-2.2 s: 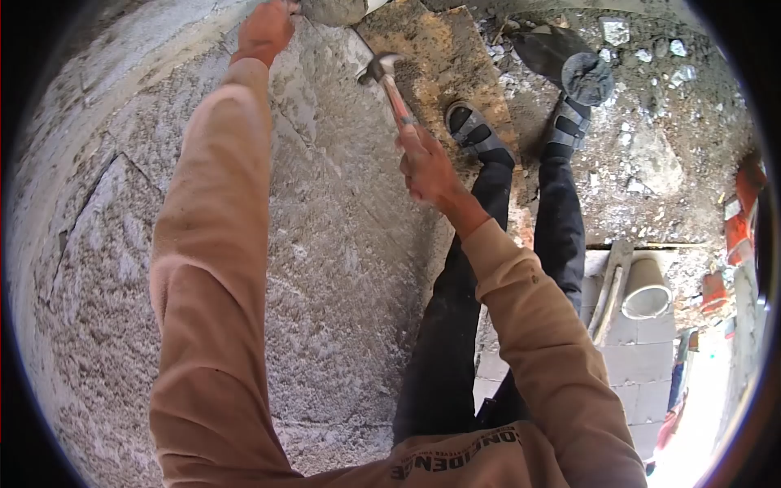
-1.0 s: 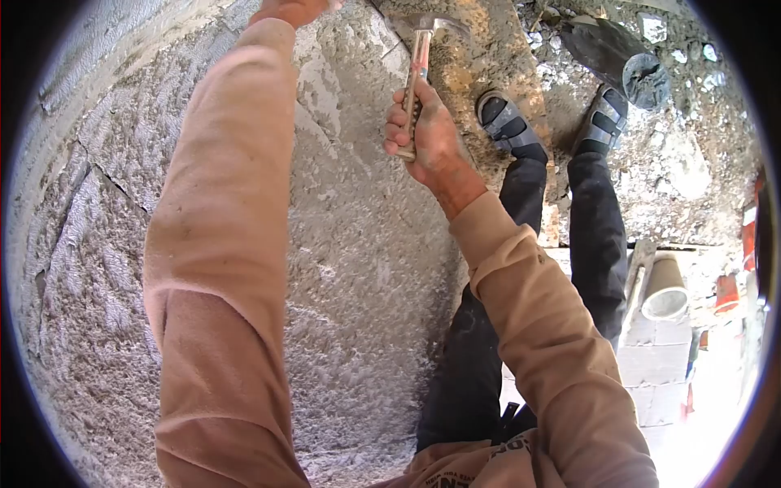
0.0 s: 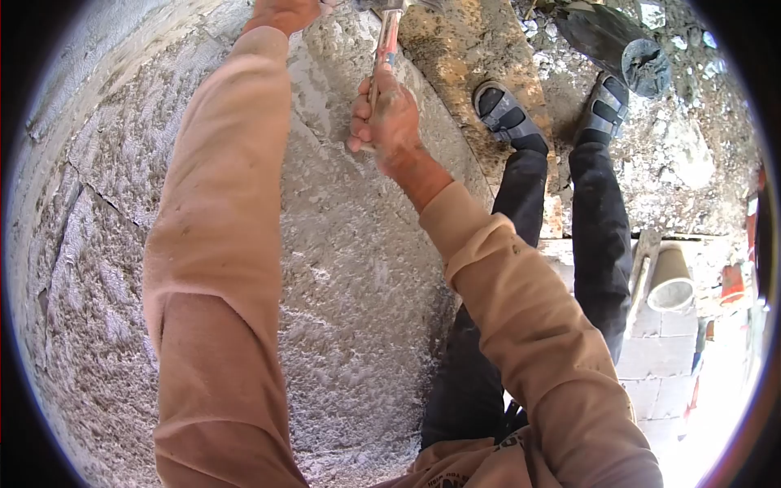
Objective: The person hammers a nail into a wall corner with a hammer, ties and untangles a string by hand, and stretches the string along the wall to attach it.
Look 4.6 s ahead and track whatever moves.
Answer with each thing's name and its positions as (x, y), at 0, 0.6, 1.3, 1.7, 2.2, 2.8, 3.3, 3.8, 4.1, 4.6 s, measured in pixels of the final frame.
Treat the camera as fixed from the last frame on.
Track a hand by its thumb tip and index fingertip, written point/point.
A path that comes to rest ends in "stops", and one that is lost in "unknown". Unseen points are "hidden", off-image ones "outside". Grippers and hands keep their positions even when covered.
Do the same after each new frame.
claw hammer with red and blue handle: (387, 44) (379, 39) (386, 40) (377, 39) (391, 39) (386, 34) (377, 35) (518, 125) (656, 287) (655, 384)
left hand: outside outside (304, 6)/(298, 4) (307, 2)/(300, 5) outside (322, 1)/outside (318, 2)/(299, 1) (357, 58)/(352, 51) (478, 300)/(484, 280) (381, 382)/(381, 361)
right hand: (387, 63)/(364, 89) (382, 59)/(363, 85) (382, 61)/(362, 88) (382, 62)/(362, 90) (385, 59)/(361, 86) (382, 52)/(363, 82) (376, 53)/(360, 82) (519, 150)/(518, 184) (642, 307)/(634, 317) (641, 397)/(631, 394)

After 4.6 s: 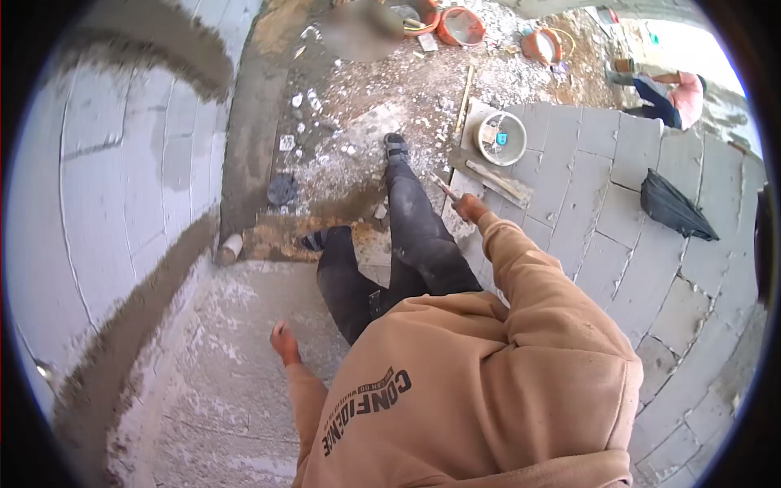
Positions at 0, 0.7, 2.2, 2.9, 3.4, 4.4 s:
claw hammer with red and blue handle: (448, 190) (517, 163) (521, 160) (531, 153) (510, 151) (482, 149)
left hand: (286, 325)/(283, 320) (364, 164)/(356, 160) (494, 103)/(481, 99) (371, 181)/(365, 181) (341, 91)/(339, 92) (463, 105)/(454, 107)
right hand: (456, 204)/(461, 212) (529, 159)/(527, 161) (528, 171)/(523, 173) (534, 160)/(529, 164) (529, 171)/(525, 174) (468, 154)/(467, 157)

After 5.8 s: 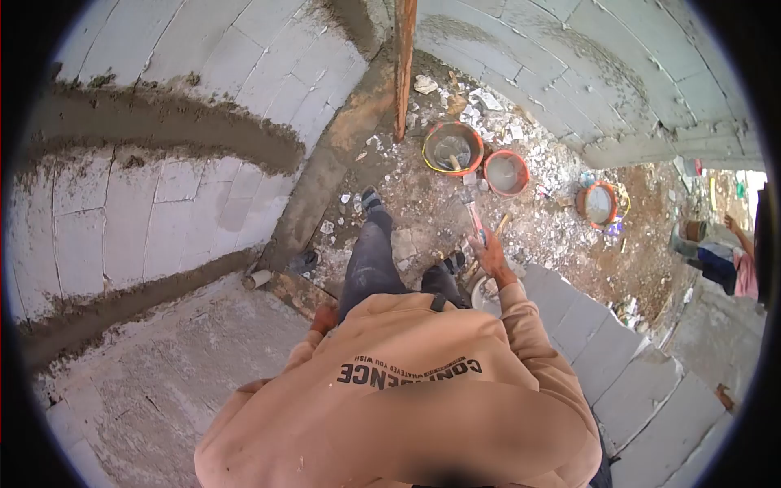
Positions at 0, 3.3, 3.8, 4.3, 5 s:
claw hammer with red and blue handle: (475, 217) hidden hidden hidden (306, 90)

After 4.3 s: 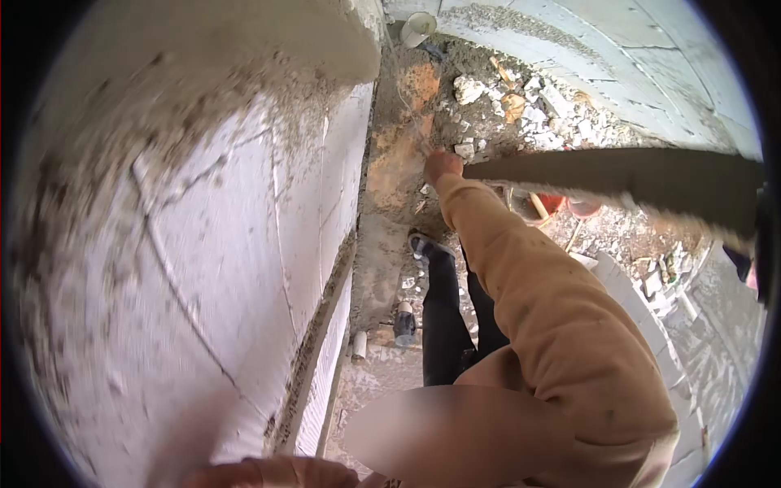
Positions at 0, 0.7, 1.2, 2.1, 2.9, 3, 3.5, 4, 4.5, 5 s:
claw hammer with red and blue handle: hidden (422, 337) (392, 407) (365, 425) (418, 383) (411, 391) (409, 345) (453, 306) (426, 328) (448, 377)
thin string: hidden (399, 293) (365, 363) hidden (392, 351) (389, 361) (382, 317) (420, 300) (405, 337) (431, 321)

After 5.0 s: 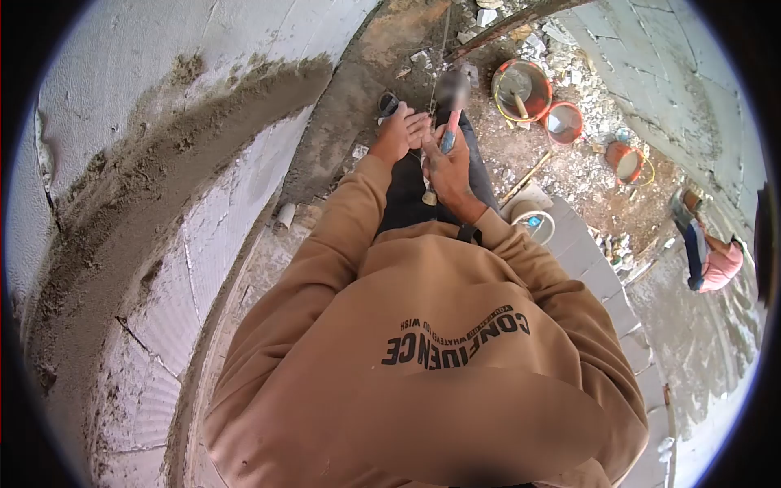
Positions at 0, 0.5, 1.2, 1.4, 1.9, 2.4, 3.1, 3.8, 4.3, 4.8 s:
claw hammer with red and blue handle: (453, 122) (452, 122) (425, 95) (445, 108) (535, 123) (615, 157) (706, 141) (709, 140) (713, 152) (710, 150)
thin string: (439, 67) (434, 55) (393, 33) (382, 10) (482, 22) (574, 75) (681, 84) (679, 77) (679, 95) (681, 101)
small metal nail: hidden hidden hidden hidden hidden (535, 165) (643, 142) (641, 144) (640, 160) (634, 170)
left hand: (409, 107)/(418, 112) (408, 86)/(412, 84) (366, 60)/(368, 54) (347, 49)/(348, 41) (430, 98)/(428, 57) (526, 175)/(524, 129) (620, 150)/(614, 137) (616, 156)/(616, 120) (613, 166)/(611, 133) (615, 179)/(615, 149)
right hand: (427, 137)/(435, 140) (441, 147)/(446, 150) (438, 123)/(430, 125) (447, 120)/(434, 119) (487, 139)/(487, 122) (554, 177)/(549, 157) (654, 170)/(644, 154) (661, 166)/(644, 148) (666, 180)/(648, 161) (653, 186)/(639, 165)

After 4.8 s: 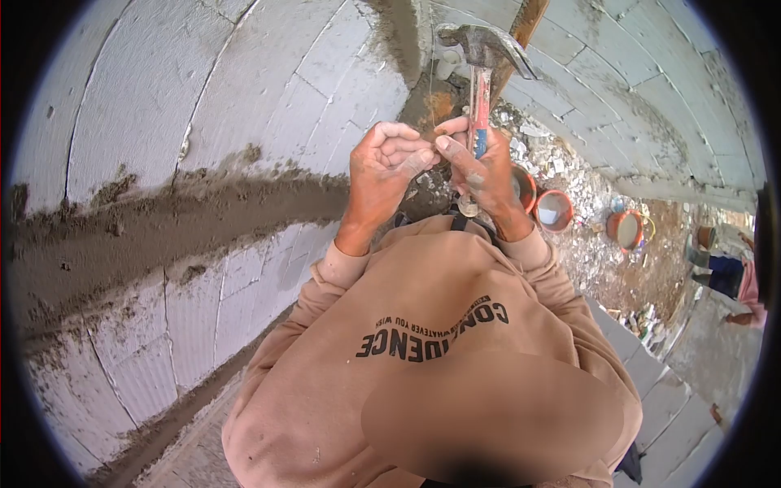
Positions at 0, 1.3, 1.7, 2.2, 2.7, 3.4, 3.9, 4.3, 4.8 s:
claw hammer with red and blue handle: (480, 98) (468, 97) (472, 98) (469, 95) (473, 90) (496, 92) (496, 98) (483, 113) (472, 171)
thin string: (432, 93) (427, 99) (431, 99) (427, 99) (427, 96) (431, 101) (445, 102) (457, 120) (408, 185)
small metal nail: (434, 142) (433, 140) (438, 143) (437, 142) (440, 137) (460, 124) (462, 143) (448, 174) (429, 214)
left hand: (428, 152)/(417, 138) (429, 158)/(410, 140) (436, 161)/(421, 142) (435, 160)/(419, 139) (435, 161)/(428, 140) (429, 147)/(429, 143) (447, 152)/(448, 145) (451, 166)/(452, 162) (393, 221)/(393, 219)
right hand: (442, 139)/(442, 140) (441, 143)/(440, 142) (445, 142)/(444, 141) (444, 141)/(445, 142) (452, 134)/(449, 135) (465, 127)/(468, 132) (473, 132)/(474, 139) (469, 145)/(470, 154) (450, 201)/(451, 211)

